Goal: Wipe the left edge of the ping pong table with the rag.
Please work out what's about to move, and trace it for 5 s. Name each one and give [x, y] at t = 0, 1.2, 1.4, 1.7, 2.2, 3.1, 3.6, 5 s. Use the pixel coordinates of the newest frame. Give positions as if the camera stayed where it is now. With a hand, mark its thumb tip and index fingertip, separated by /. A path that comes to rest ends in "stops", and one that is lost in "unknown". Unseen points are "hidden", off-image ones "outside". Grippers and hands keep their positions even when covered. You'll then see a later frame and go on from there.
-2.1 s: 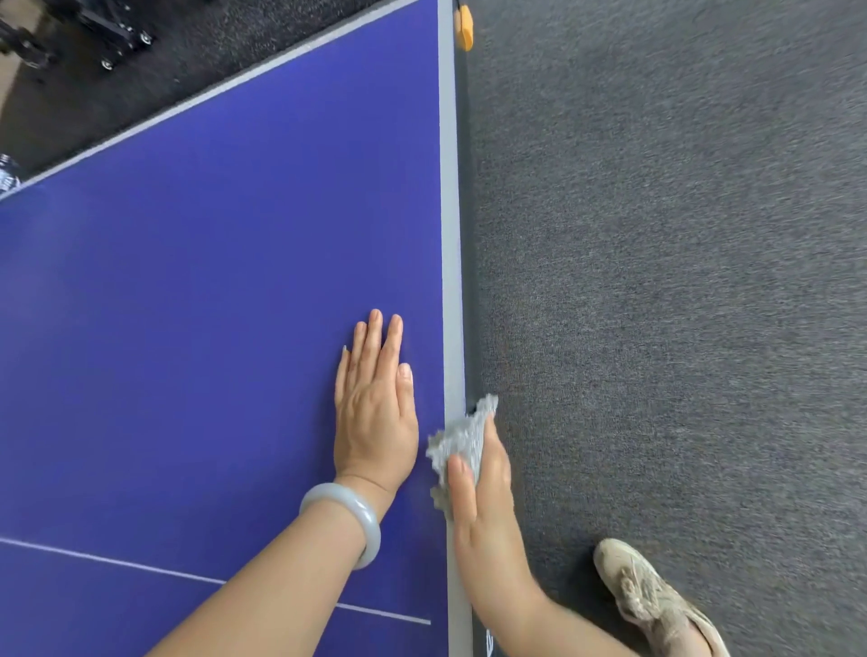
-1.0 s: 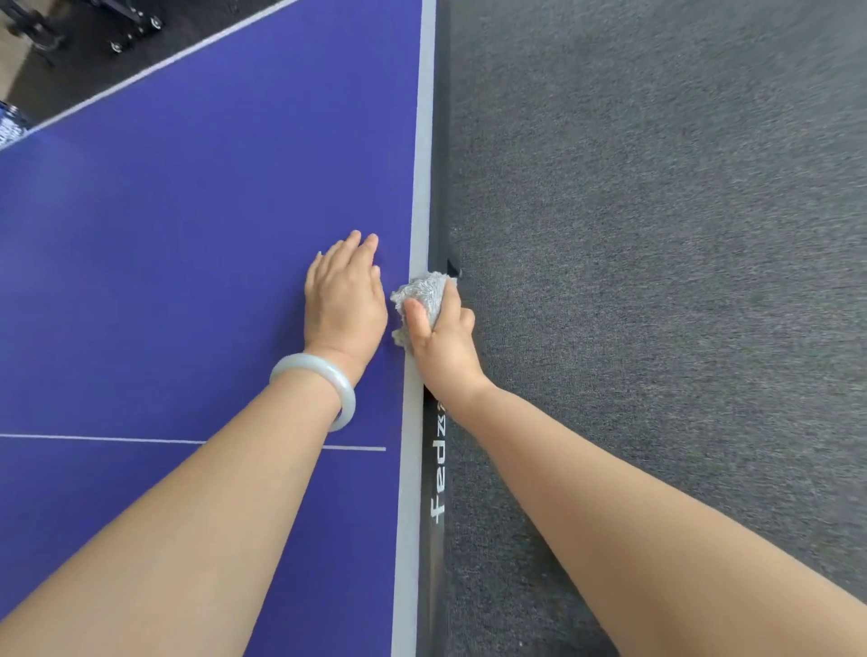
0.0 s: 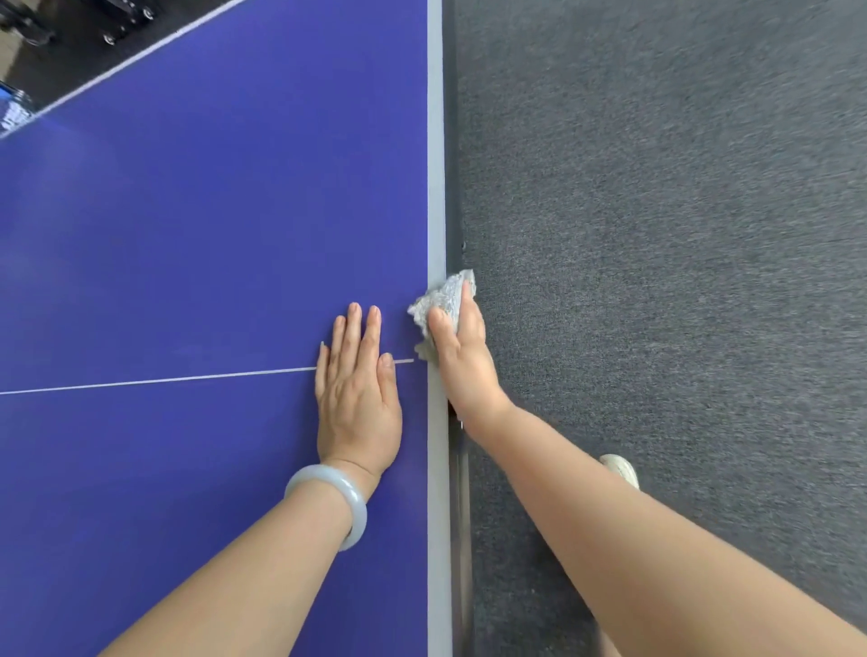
grey rag: [442, 305] [445, 445] [444, 435] [443, 473] [439, 470] [451, 585] [448, 648] outside
left hand: [378, 356]/[368, 311] [375, 354]/[366, 309] [375, 354]/[366, 309] [376, 352]/[366, 309] [392, 559]/[387, 498] outside/[385, 602] outside/[383, 603] outside
right hand: [436, 312]/[465, 282] [434, 454]/[470, 400] [431, 437]/[468, 392] [422, 483]/[465, 432] [423, 483]/[462, 435] [444, 613]/[468, 545] outside/[470, 603] outside

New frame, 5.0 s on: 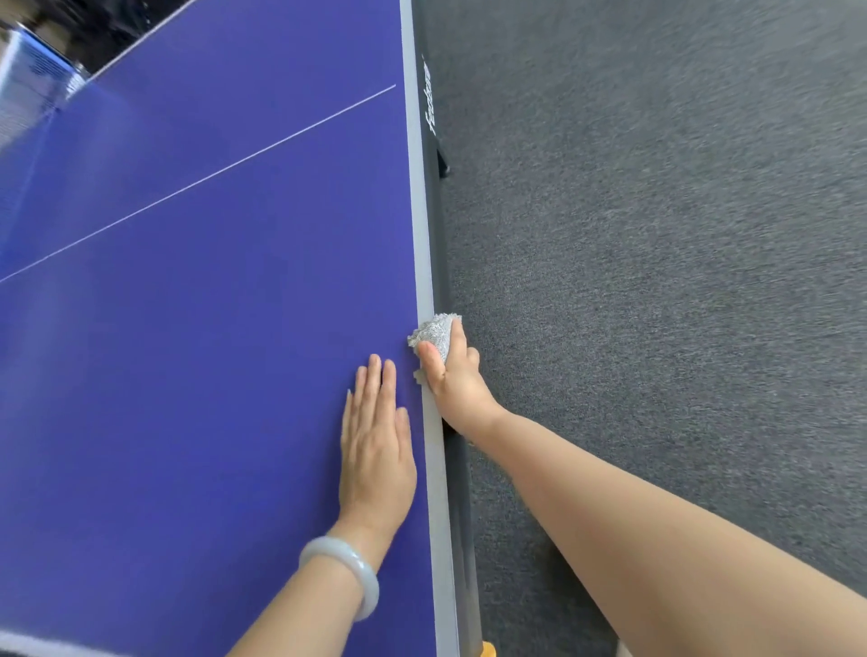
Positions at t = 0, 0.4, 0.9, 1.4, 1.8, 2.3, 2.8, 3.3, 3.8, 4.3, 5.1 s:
grey rag: [433, 337] [450, 520] [447, 493] [443, 597] [436, 494] [432, 264] [419, 123] [413, 23] outside outside outside
left hand: [395, 409]/[384, 363] [386, 409]/[385, 366] [383, 409]/[384, 365] [384, 411]/[384, 367] [388, 412]/[387, 369] [398, 417]/[393, 378] [404, 149]/[394, 134] [395, 73]/[393, 55] [371, 3]/outside outside outside
right hand: [420, 338]/[451, 312] [446, 534]/[468, 467] [439, 504]/[463, 445] [421, 630]/[451, 536] [432, 470]/[449, 426] [417, 260]/[444, 243] [408, 112]/[429, 108] [404, 14]/[422, 7] outside outside outside

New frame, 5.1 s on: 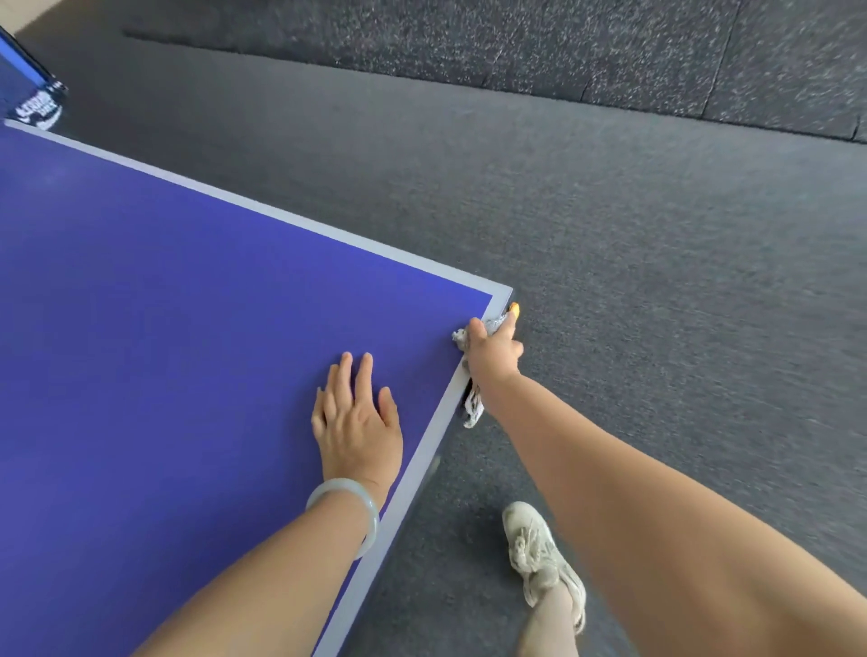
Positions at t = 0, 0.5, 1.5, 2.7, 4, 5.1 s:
grey rag: [474, 355] [492, 333] [484, 265] [413, 256] [289, 231] [234, 202]
left hand: [380, 395]/[364, 362] [378, 388]/[360, 369] [367, 250]/[333, 248] [363, 266]/[333, 251] [348, 250]/[337, 252] [182, 206]/[166, 201]
right hand: [476, 318]/[517, 307] [511, 287]/[509, 290] [471, 236]/[456, 255] [401, 233]/[380, 239] [274, 225]/[273, 225] [219, 185]/[228, 203]

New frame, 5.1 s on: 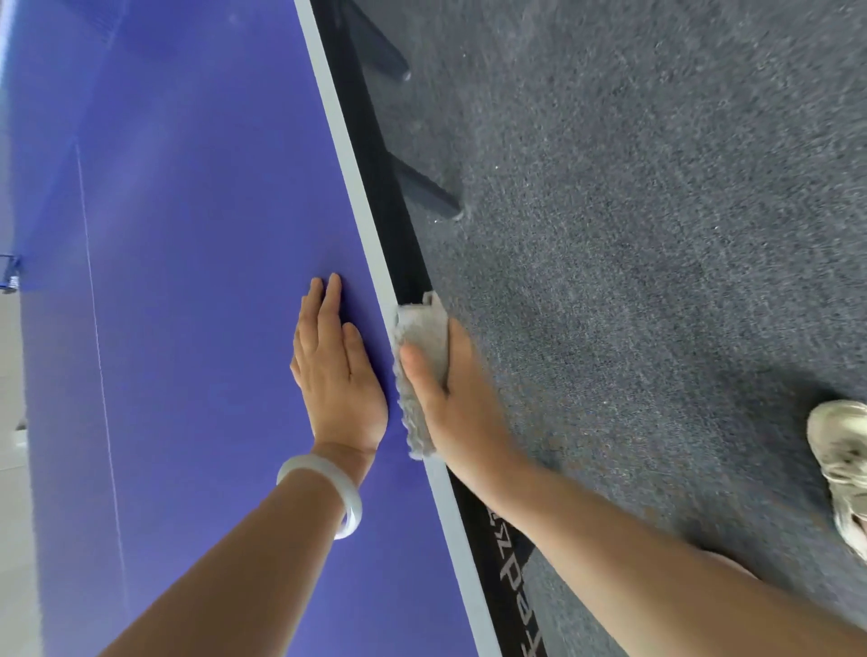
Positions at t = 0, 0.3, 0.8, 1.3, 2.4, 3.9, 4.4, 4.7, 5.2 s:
grey rag: [423, 359] [424, 366] [425, 397] [418, 386] [380, 208] [349, 121] [331, 36] [338, 61] [324, 12]
left hand: [339, 328]/[330, 280] [342, 327]/[330, 277] [344, 327]/[333, 280] [345, 327]/[333, 278] [334, 316]/[339, 280] [280, 134]/[259, 111] [281, 134]/[262, 115] [277, 127]/[260, 112] [267, 95]/[270, 99]
right hand: [401, 344]/[431, 306] [394, 353]/[433, 310] [404, 400]/[448, 333] [398, 406]/[446, 326] [346, 190]/[388, 187] [320, 109]/[361, 100] [307, 30]/[325, 25] [301, 39]/[334, 68] [298, 5]/[316, 11]

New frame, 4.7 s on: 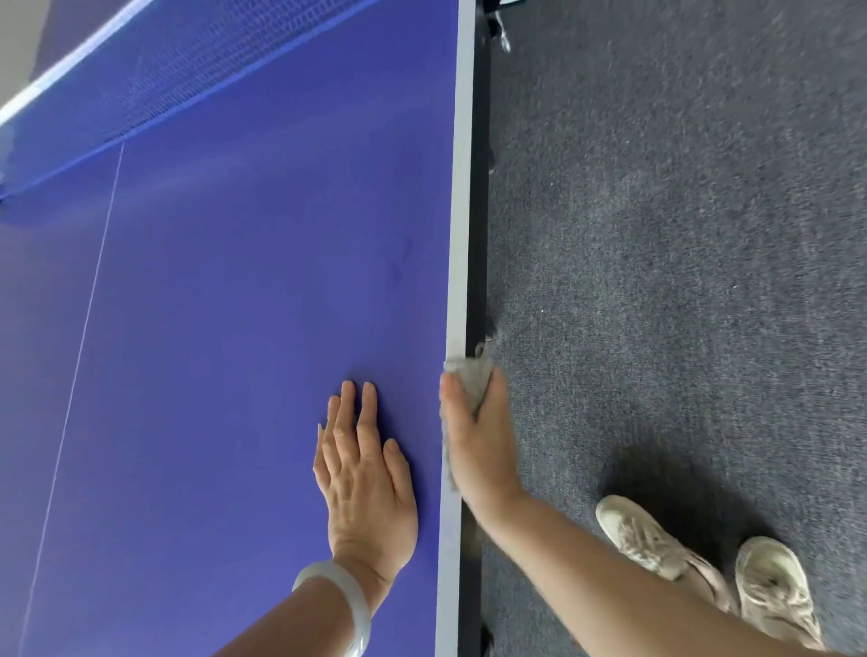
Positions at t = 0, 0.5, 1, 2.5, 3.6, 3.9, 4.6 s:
grey rag: [469, 386] [469, 302] [468, 295] [473, 51] [467, 165] [475, 46] [466, 264]
left hand: [381, 444]/[362, 386] [379, 384]/[376, 360] [401, 155]/[383, 125] [403, 144]/[383, 119] [403, 153]/[382, 123] [401, 151]/[383, 124] [392, 175]/[389, 139]
right hand: [443, 371]/[457, 361] [446, 291]/[460, 287] [436, 274]/[459, 279] [451, 57]/[491, 35] [442, 141]/[480, 143] [456, 17]/[476, 42] [442, 243]/[476, 233]

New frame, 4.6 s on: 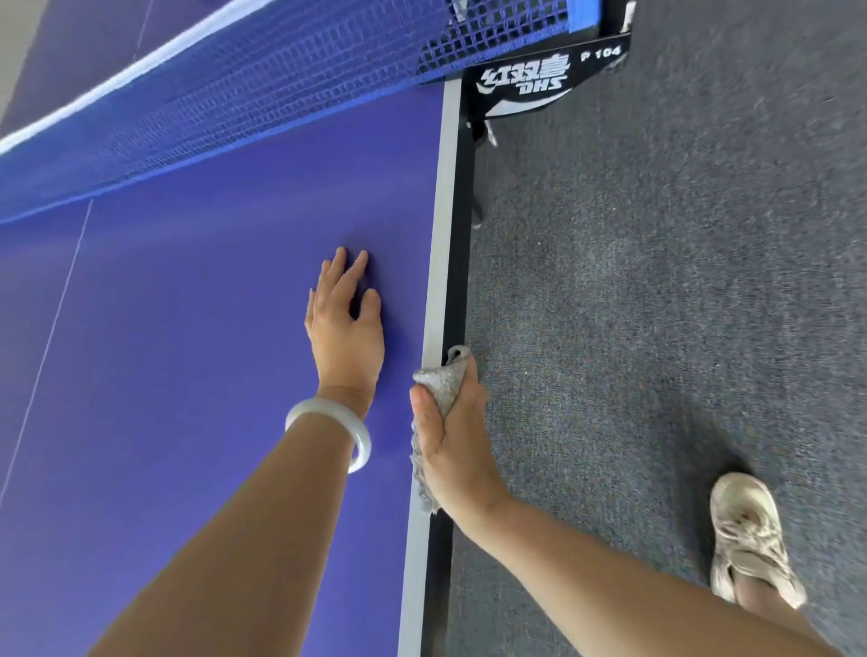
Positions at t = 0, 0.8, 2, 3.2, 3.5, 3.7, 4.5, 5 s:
grey rag: [438, 400] [424, 635] outside outside outside outside outside outside
left hand: [362, 295]/[361, 255] [346, 581]/[338, 506] [346, 567]/[339, 504] outside outside outside outside outside
right hand: [410, 387]/[451, 355] [392, 648]/[443, 564] outside outside outside outside outside outside

